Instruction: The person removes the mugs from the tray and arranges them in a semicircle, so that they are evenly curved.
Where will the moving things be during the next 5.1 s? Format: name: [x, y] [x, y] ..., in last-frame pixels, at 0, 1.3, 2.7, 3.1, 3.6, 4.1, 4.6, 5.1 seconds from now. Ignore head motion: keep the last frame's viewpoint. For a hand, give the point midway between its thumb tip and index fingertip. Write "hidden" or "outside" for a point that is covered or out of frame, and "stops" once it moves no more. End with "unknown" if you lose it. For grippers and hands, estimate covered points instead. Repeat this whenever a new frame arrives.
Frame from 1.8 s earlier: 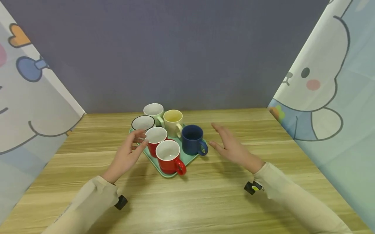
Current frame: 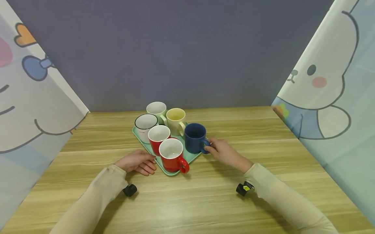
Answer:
dark blue mug: [195, 138] [206, 127] [215, 126] stops
right hand: [207, 150] [219, 138] [228, 136] [228, 137] [227, 136] [229, 132] [213, 127] [192, 128]

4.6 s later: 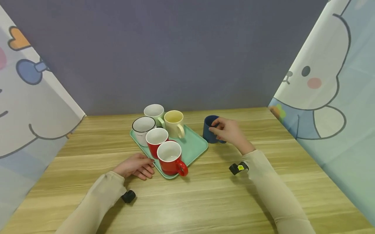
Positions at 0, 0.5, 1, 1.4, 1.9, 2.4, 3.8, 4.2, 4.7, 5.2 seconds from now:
pale yellow mug: [174, 123] [174, 123] [174, 123] [174, 123] [174, 123] [177, 121] [204, 98] [216, 97] [226, 103] [226, 110]
right hand: [211, 129] [190, 130] [179, 131] [178, 132] [180, 131] [183, 128] [212, 103] [225, 102] [235, 108] [235, 117]

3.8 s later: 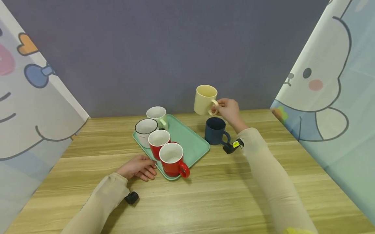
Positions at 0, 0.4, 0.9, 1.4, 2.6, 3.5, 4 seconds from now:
pale yellow mug: [205, 100] [217, 99] [227, 104] [228, 112] [226, 118] stops
right hand: [214, 105] [226, 104] [236, 109] [236, 118] [233, 129] [235, 127] [239, 117]

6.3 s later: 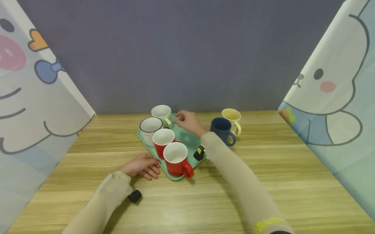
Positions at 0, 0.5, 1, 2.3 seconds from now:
pale green mug: [162, 114] [162, 114] [162, 114] [173, 115]
right hand: [173, 119] [166, 124] [166, 125] [184, 116]

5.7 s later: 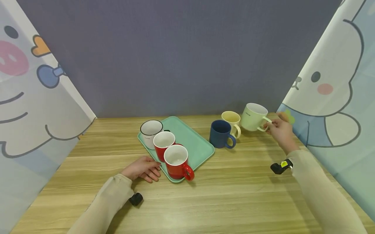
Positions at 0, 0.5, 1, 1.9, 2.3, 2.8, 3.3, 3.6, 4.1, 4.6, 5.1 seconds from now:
pale green mug: [254, 117] [252, 125] [250, 125] stops
right hand: [271, 124] [268, 131] [264, 134] [262, 138] [265, 135] [262, 136] [241, 148] [228, 157] [209, 171] [190, 180] [186, 179]

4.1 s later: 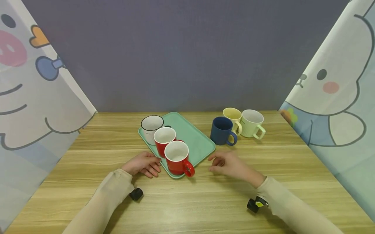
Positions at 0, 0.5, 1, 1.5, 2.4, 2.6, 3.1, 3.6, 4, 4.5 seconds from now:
red mug with white interior: [177, 157] [177, 157] [177, 158] [177, 158] [181, 153] [183, 152] [192, 151] [207, 140] [220, 133] [239, 126]
right hand: [209, 169] [190, 177] [187, 176] [188, 175] [196, 166] [198, 165] [208, 164] [224, 156] [237, 149] [257, 143]

